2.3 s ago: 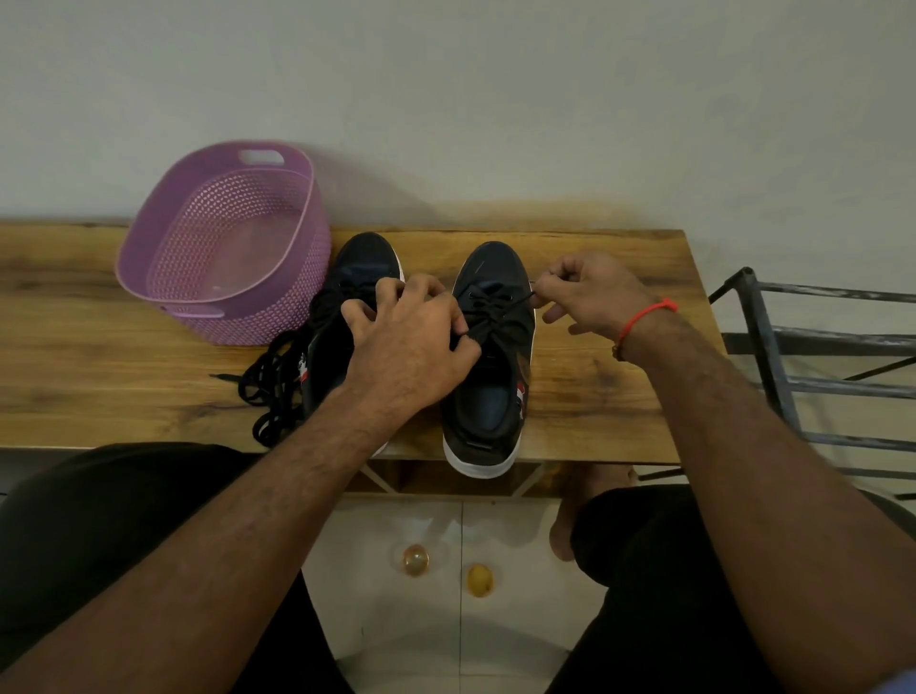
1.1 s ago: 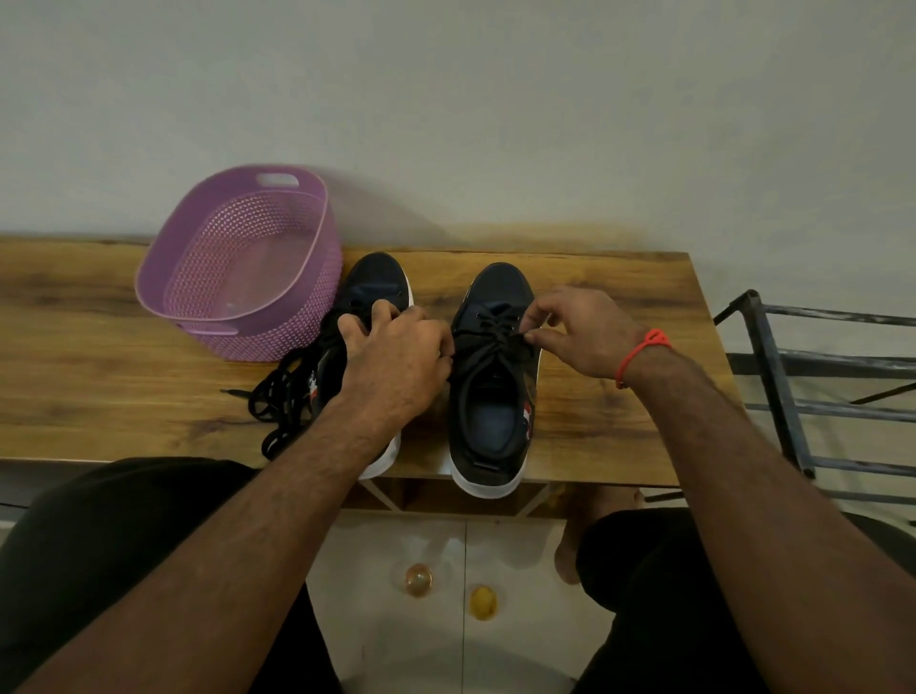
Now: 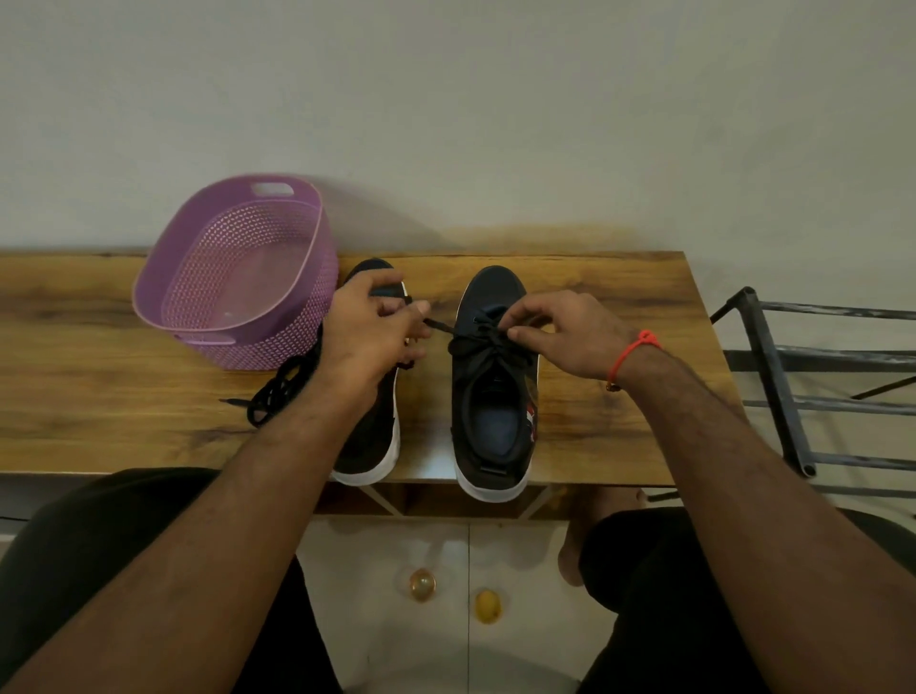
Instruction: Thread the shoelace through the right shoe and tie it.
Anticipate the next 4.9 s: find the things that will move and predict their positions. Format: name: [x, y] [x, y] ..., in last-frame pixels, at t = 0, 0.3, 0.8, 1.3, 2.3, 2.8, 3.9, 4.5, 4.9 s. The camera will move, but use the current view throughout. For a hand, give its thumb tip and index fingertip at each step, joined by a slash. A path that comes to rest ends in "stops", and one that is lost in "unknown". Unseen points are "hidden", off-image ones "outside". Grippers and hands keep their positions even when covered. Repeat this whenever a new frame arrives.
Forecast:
black sneaker shoelace: [481, 338] [470, 330] [458, 347] [480, 332] [488, 337] [490, 338] [491, 338] stops
left hand: [422, 304]/[397, 275] [378, 287]/[376, 275] [357, 254]/[362, 251] [469, 317]/[479, 304] [483, 326]/[484, 322] [481, 326]/[482, 323] [482, 334]/[476, 331] [490, 343]/[484, 326] [465, 350]/[477, 303]
right hand: [512, 328]/[500, 324] [513, 331]/[501, 327] [512, 330]/[502, 326] [494, 309]/[494, 316] [494, 331]/[491, 323] [496, 333]/[496, 329] [494, 333]/[499, 343] [501, 334]/[501, 340] [533, 316]/[535, 332]

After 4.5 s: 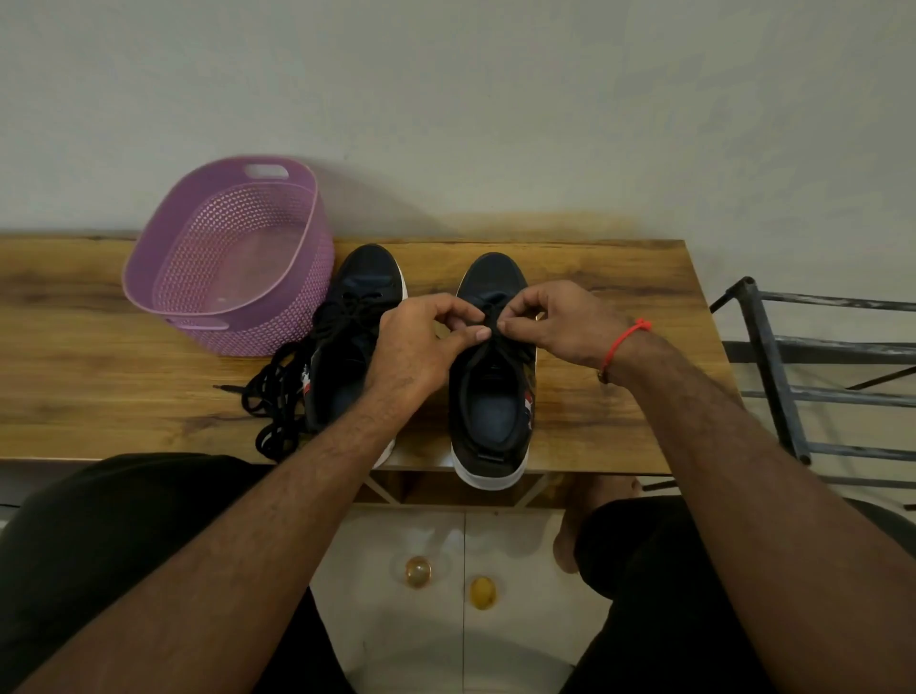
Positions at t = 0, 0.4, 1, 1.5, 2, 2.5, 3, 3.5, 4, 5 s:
left hand: [488, 329]/[481, 313] [462, 337]/[475, 289] [458, 335]/[474, 320] [470, 306]/[477, 298] [495, 329]/[491, 331] [493, 327]/[489, 329] [497, 327]/[491, 328] [475, 325]/[468, 328] [435, 355]/[427, 351] [475, 321]/[475, 318]
right hand: [499, 321]/[499, 327] [532, 302]/[534, 319] [599, 269]/[594, 264] [532, 297]/[531, 301] [523, 318]/[515, 313] [506, 320]/[501, 326] [505, 322]/[500, 329] [527, 324]/[514, 303] [535, 295]/[522, 289] [503, 338]/[513, 339]

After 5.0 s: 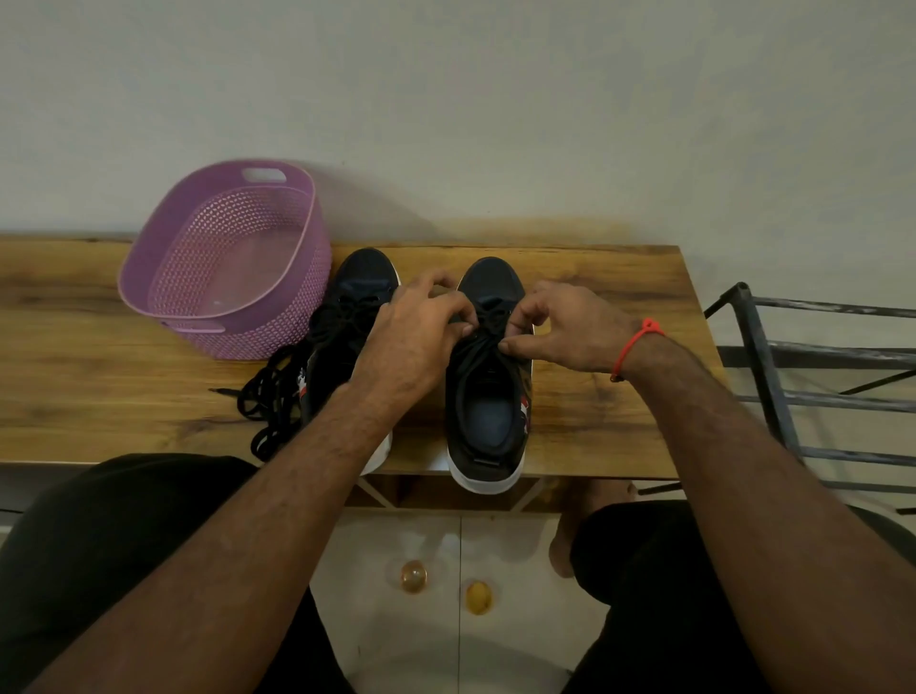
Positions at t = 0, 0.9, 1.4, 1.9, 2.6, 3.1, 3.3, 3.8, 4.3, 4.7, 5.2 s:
black sneaker with white sole: [488, 375] [488, 375] [488, 375] [488, 375] [488, 375] [488, 375] [488, 375] [488, 375] [488, 375] [487, 377] [529, 352]
black sneaker with white sole: [343, 351] [343, 351] [343, 351] [343, 351] [343, 351] [343, 351] [343, 351] [343, 351] [343, 351] [370, 368] [428, 341]
black sneaker shoelace: [488, 335] [490, 335] [488, 334] [488, 333] [489, 334] [489, 333] [491, 333] [492, 339] [550, 278] stops
left hand: [471, 325]/[472, 322] [480, 332]/[490, 311] [465, 335]/[462, 330] [484, 330]/[500, 303] [471, 325]/[472, 320] [468, 327]/[471, 321] [462, 323]/[462, 322] [447, 348]/[446, 331] [392, 299]/[388, 262] [414, 363]/[371, 291] [478, 365]/[416, 282]
right hand: [499, 343]/[509, 343] [499, 343]/[509, 343] [509, 346]/[518, 340] [503, 343]/[507, 338] [511, 339]/[521, 341] [504, 341]/[516, 341] [522, 350]/[533, 345] [535, 360]/[541, 339] [483, 355]/[497, 289] [469, 379]/[468, 315] [548, 353]/[520, 286]

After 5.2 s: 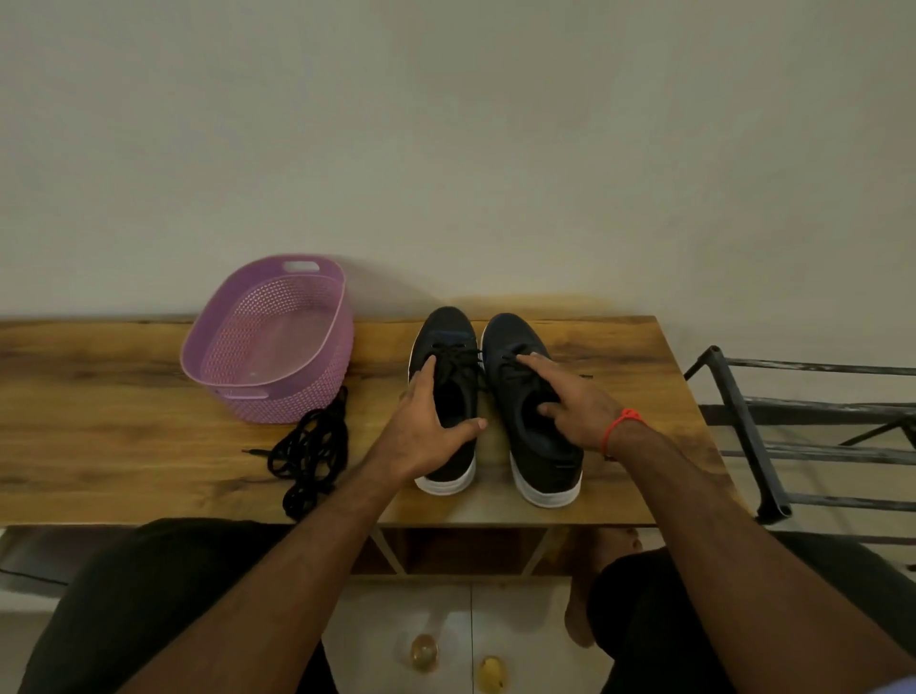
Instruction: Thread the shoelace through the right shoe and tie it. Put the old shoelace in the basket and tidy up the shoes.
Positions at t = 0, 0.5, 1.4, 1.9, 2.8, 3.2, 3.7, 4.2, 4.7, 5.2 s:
black sneaker with white sole: [531, 409] [548, 387] [570, 346] stops
black sneaker with white sole: [445, 401] [487, 380] [480, 362] stops
bundle of black laces: [309, 452] [309, 452] [309, 452] [318, 447] [341, 380] [323, 345] [282, 299] [302, 331] stops
left hand: [488, 422]/[431, 352] [533, 411]/[475, 337] [376, 386]/[401, 360] [333, 451]/[287, 430] [349, 358]/[346, 333] [288, 347]/[274, 300] [263, 374]/[279, 329] [255, 379]/[279, 330] [256, 369]/[243, 299] [352, 471]/[341, 422]
right hand: [547, 410]/[520, 353] [564, 387]/[549, 326] [537, 346]/[512, 289] [387, 390]/[348, 354] [345, 320]/[304, 346] [314, 321]/[302, 305] [264, 284]/[250, 281] [288, 320]/[263, 304] [334, 321]/[312, 291] [430, 441]/[410, 396]

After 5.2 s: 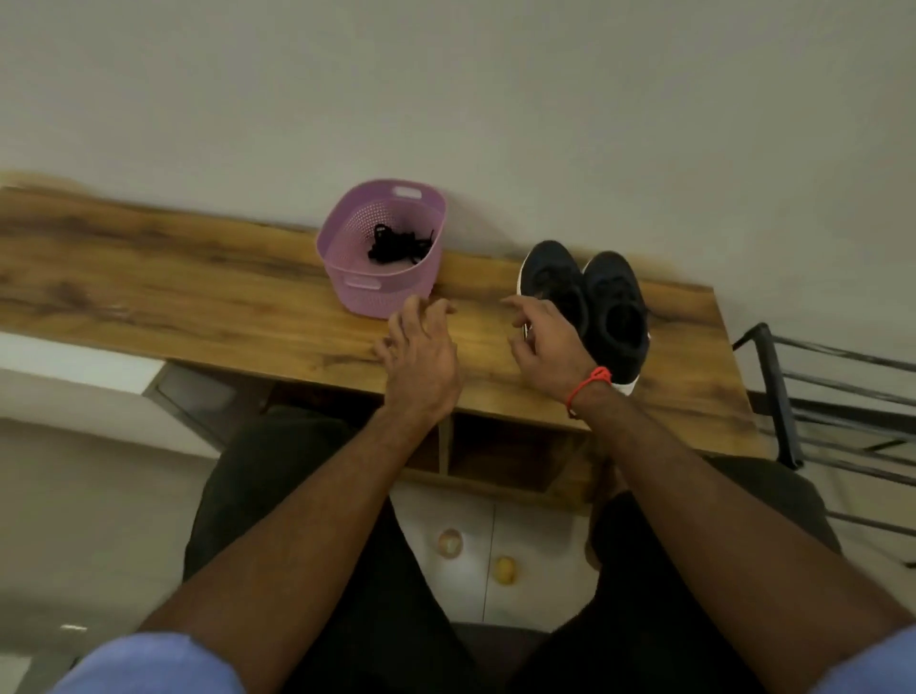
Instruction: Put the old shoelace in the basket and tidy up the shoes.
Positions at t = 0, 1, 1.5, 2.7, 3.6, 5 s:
small clear amber jar: [449, 544] [449, 544] [449, 544] [463, 451] [386, 268] hidden
left hand: [451, 350]/[448, 310] [464, 507]/[463, 460] [460, 544]/[454, 502] [462, 466]/[482, 434] [386, 268]/[392, 248] [485, 491]/[496, 454]
right hand: [514, 338]/[503, 301] [509, 482]/[498, 465] [513, 535]/[515, 512] [467, 470]/[471, 437] [464, 358]/[453, 335] [517, 500]/[509, 495]

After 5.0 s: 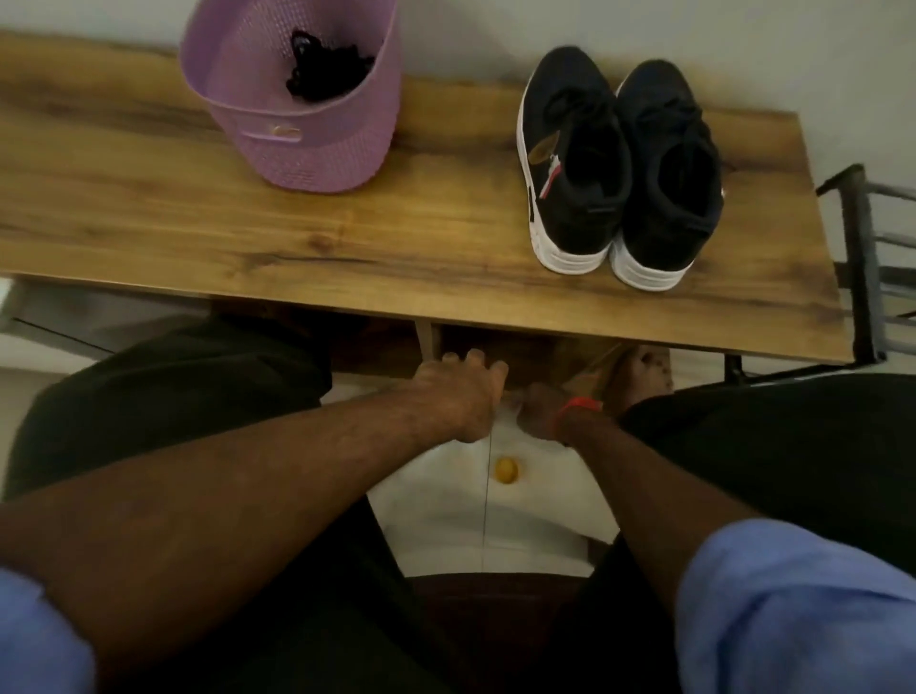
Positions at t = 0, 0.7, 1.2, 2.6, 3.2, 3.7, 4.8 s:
black sneaker with white sole: [667, 175] [667, 175] [667, 175] [667, 175] [667, 175] [666, 185] [603, 180]
black sneaker with white sole: [574, 159] [574, 159] [574, 159] [574, 159] [574, 159] [574, 159] [530, 156]
small round yellow object: [505, 469] [502, 468] [475, 422] hidden hidden hidden hidden
left hand: [484, 419]/[495, 369] [465, 442]/[463, 410] [457, 406]/[462, 389] [236, 98]/[222, 52] [271, 82]/[240, 50] [472, 101]/[452, 57] [529, 167]/[535, 92]
right hand: [522, 417]/[512, 409] [490, 479]/[502, 446] [465, 430]/[472, 410] [318, 110]/[333, 104] [313, 25]/[301, 4] [664, 79]/[685, 7] [589, 162]/[643, 105]

